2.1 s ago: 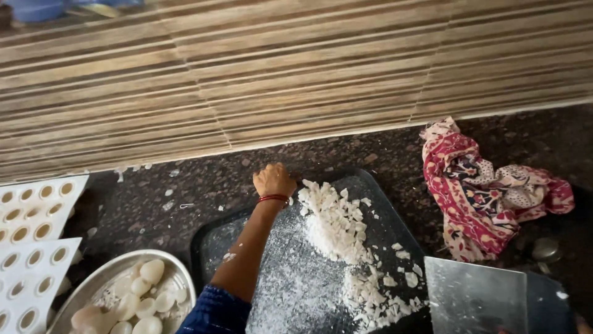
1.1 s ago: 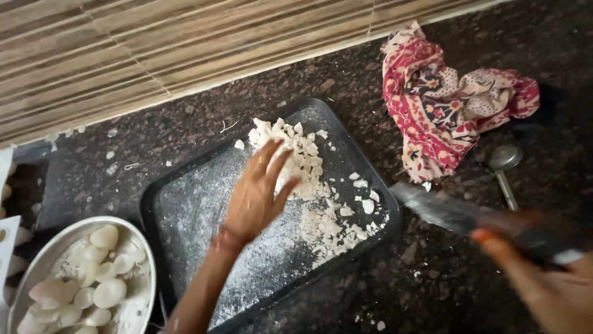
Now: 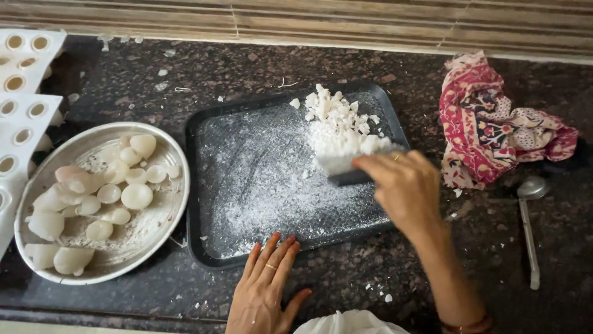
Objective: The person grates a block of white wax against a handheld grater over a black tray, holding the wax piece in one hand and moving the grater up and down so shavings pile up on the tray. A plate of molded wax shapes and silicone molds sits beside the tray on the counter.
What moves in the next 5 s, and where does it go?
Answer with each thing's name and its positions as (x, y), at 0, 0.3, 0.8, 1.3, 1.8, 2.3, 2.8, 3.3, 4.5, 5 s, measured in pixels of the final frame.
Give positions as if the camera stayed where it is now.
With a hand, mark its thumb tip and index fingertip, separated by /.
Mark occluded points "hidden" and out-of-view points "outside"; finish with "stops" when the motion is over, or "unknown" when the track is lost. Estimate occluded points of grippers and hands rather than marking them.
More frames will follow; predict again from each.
metal bench scraper with black handle: (357, 167) (357, 179) (327, 194) (372, 202) (386, 196) (366, 152) (329, 173) (354, 113) (380, 170) (402, 177)
long white wax block: (82, 184) (82, 184) (82, 184) (82, 184) (82, 184) (82, 184) (82, 184) (82, 184) (92, 179) (115, 175)
left hand: (307, 292)/(293, 244) (287, 276)/(278, 249) (279, 279)/(270, 276) (278, 275)/(271, 273) (278, 277)/(270, 284) (278, 273)/(271, 278) (279, 280)/(268, 282) (283, 277)/(272, 281) (92, 188)/(58, 177) (109, 190)/(89, 169)
right hand: (376, 166)/(358, 163) (392, 187)/(361, 178) (343, 191)/(330, 187) (418, 206)/(380, 194) (402, 194)/(385, 194) (401, 152)/(372, 149) (354, 178)/(338, 166) (368, 123)/(371, 112) (411, 142)/(406, 128) (423, 176)/(412, 154)

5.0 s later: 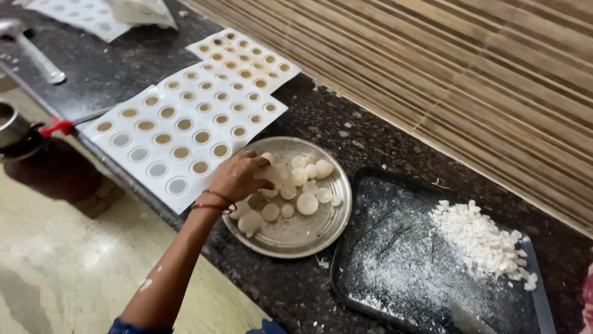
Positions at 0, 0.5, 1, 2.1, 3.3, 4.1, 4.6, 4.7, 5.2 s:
metal bench scraper with black handle: (468, 322) outside outside (510, 251) (476, 238) (459, 248) (472, 256) (523, 252) (504, 245)
long white wax block: (269, 176) (382, 278) (388, 278) (382, 274) (383, 274) (380, 279) (379, 278) (381, 276) (384, 278)
left hand: (272, 188)/(267, 166) (382, 264)/(361, 241) (375, 290)/(381, 267) (365, 288)/(369, 259) (363, 286)/(369, 259) (357, 282)/(367, 258) stops
right hand: outside/(488, 306) outside outside (489, 270)/(566, 257) (459, 255)/(514, 240) (454, 265)/(504, 247) (468, 273)/(522, 258) (501, 273)/(573, 266) (481, 267)/(538, 259)

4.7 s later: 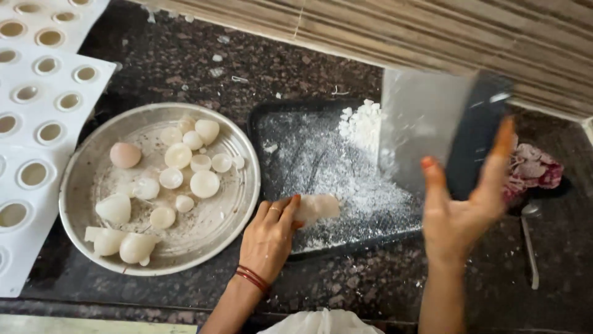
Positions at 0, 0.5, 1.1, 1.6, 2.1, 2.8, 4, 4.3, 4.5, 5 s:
metal bench scraper with black handle: (440, 132) (420, 130) (313, 178) (436, 140) (423, 154) (390, 152) (357, 143) (388, 152) (532, 124) (319, 161)
left hand: (294, 222)/(295, 196) (293, 221)/(297, 194) (293, 226)/(296, 200) (299, 221)/(296, 195) (314, 224)/(297, 199) (309, 221)/(294, 202) (311, 222)/(298, 203) (310, 221)/(297, 201) (310, 221)/(297, 200) (305, 224)/(297, 201)
right hand: (423, 159)/(490, 130) (403, 160)/(453, 132) (335, 207)/(339, 186) (424, 169)/(498, 135) (419, 178)/(479, 139) (392, 170)/(429, 132) (364, 172)/(400, 140) (388, 169)/(432, 140) (484, 158)/(583, 146) (327, 194)/(327, 168)

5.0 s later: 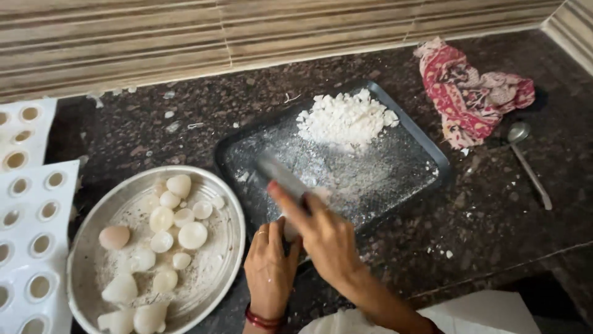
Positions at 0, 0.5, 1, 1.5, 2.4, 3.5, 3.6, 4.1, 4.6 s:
metal bench scraper with black handle: (283, 178) (439, 82) (283, 178) (290, 161) (292, 166) (292, 165) (287, 174) (401, 77) (272, 166)
left hand: (297, 238)/(281, 221) (300, 237)/(281, 219) (297, 238)/(281, 219) (297, 238)/(281, 216) (295, 238)/(280, 218) (286, 238)/(275, 217) stops
right hand: (305, 204)/(290, 183) (396, 132)/(459, 91) (321, 197)/(315, 171) (321, 186)/(309, 152) (324, 187)/(319, 163) (314, 191)/(306, 150) (310, 204)/(296, 178) (399, 117)/(435, 73) (310, 196)/(285, 158)

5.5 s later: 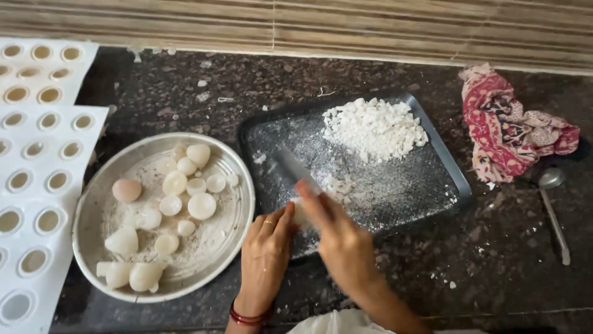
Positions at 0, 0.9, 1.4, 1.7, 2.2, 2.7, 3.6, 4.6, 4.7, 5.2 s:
metal bench scraper with black handle: (296, 173) (306, 167) (487, 100) (312, 161) (408, 127) (320, 161) (318, 153) (334, 165) stops
left hand: (290, 227)/(289, 205) (290, 228)/(288, 205) (291, 228)/(286, 204) (292, 231)/(287, 205) (293, 226)/(288, 203) (296, 225)/(290, 202) (299, 227)/(290, 207) (322, 265)/(324, 257) (321, 270)/(320, 265) (305, 288)/(309, 286)
right hand: (325, 207)/(314, 179) (329, 203)/(322, 170) (458, 157)/(536, 135) (331, 202)/(330, 160) (406, 156)/(450, 110) (334, 204)/(338, 165) (331, 191)/(344, 150) (344, 193)/(364, 151) stops

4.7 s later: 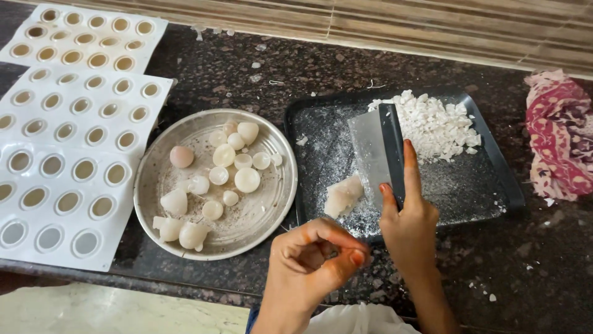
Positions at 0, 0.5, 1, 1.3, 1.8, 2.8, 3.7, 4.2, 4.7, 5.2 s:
metal bench scraper with black handle: (378, 155) (376, 155) (376, 157) (375, 157) (375, 157) (373, 155) (400, 146) (361, 147) (399, 118) (487, 95)
left hand: (356, 255)/(355, 249) (338, 269)/(343, 267) (357, 267)/(355, 272) (365, 281)/(360, 276) (362, 284)/(358, 276) (368, 293)/(360, 284) (314, 218)/(329, 192) stops
right hand: (384, 185)/(411, 144) (381, 186)/(408, 144) (382, 186)/(407, 145) (381, 187)/(407, 143) (380, 188)/(406, 143) (377, 186)/(405, 142) (402, 173)/(444, 133) (377, 176)/(401, 137) (395, 161)/(423, 127) (428, 148)/(487, 119)

